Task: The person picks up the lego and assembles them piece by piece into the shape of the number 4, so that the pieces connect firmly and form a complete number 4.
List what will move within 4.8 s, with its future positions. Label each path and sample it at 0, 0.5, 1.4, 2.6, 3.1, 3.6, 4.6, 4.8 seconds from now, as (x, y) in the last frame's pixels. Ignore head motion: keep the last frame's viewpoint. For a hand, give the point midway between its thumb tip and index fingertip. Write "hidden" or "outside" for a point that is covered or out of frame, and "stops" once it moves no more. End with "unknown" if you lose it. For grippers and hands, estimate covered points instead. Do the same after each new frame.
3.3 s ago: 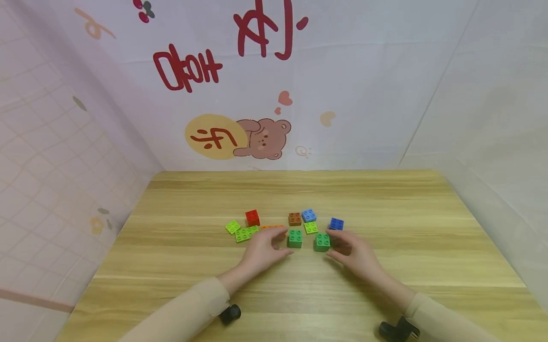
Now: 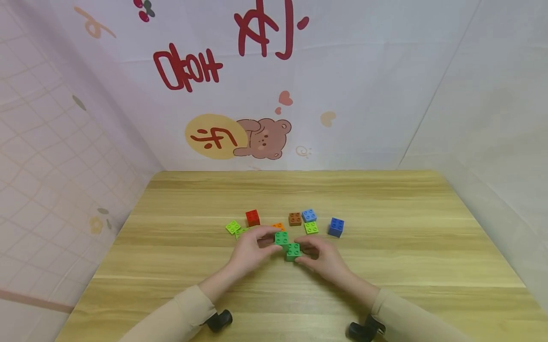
green square brick: (282, 239) (291, 243) (293, 246) stops
left hand: (283, 242) (291, 245) stops

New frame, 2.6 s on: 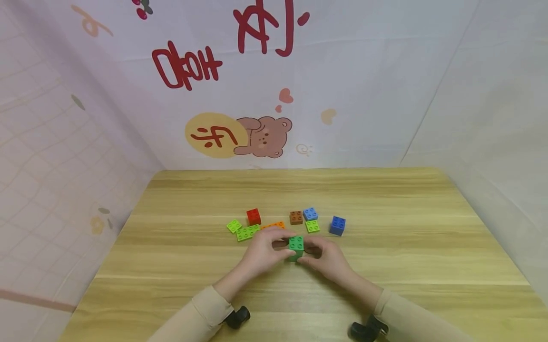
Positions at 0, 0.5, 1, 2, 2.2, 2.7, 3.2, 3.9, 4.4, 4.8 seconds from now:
left hand: (298, 246) (298, 246) (297, 246) (297, 246) (294, 245) (274, 234) (277, 231) stops

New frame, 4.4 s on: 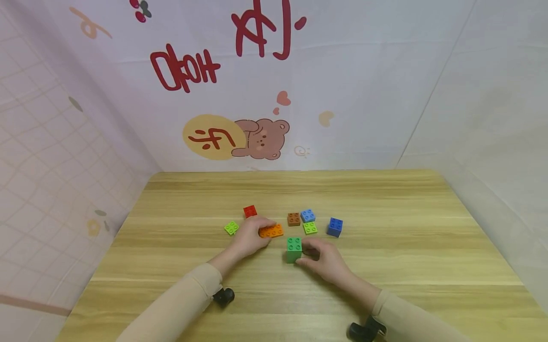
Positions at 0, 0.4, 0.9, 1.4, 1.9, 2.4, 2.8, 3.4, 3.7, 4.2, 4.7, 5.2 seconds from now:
long orange lego plate: (271, 231) (271, 230) (273, 225) (283, 236) (288, 244) stops
left hand: (274, 232) (274, 231) (275, 226) (286, 237) (292, 244) stops

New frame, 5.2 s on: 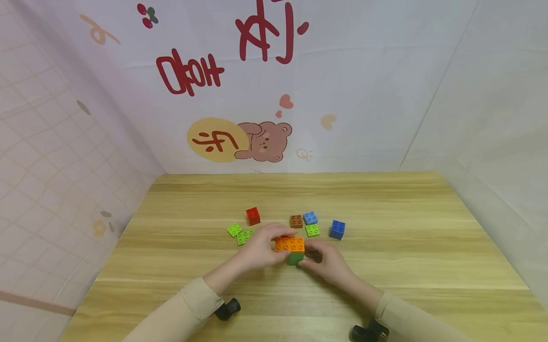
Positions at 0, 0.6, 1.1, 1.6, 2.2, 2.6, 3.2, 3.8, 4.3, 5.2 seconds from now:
long lime lego plate: (244, 237) (244, 237) (244, 237) (249, 235) (251, 234) (254, 231) (272, 239) (276, 242) stops
left hand: (295, 244) (258, 230) (250, 234) (252, 236) (253, 236) (258, 233) (277, 242) (281, 245) stops

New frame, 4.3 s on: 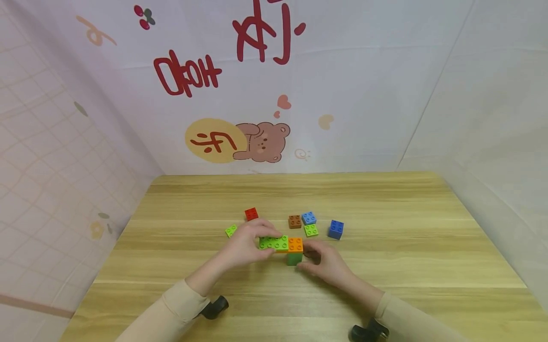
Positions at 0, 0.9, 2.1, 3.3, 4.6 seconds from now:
left hand: (280, 246) (280, 246) (281, 246) (280, 246) (244, 226)

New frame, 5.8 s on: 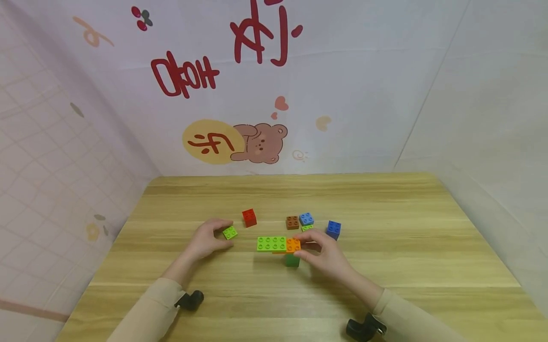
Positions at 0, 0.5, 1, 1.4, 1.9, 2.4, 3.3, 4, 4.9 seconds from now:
small square lime lego plate: (230, 233) (230, 233) (236, 241) (249, 244) (256, 246) hidden hidden hidden hidden
left hand: (232, 235) (232, 236) (238, 244) (251, 249) (262, 248) (266, 247) stops

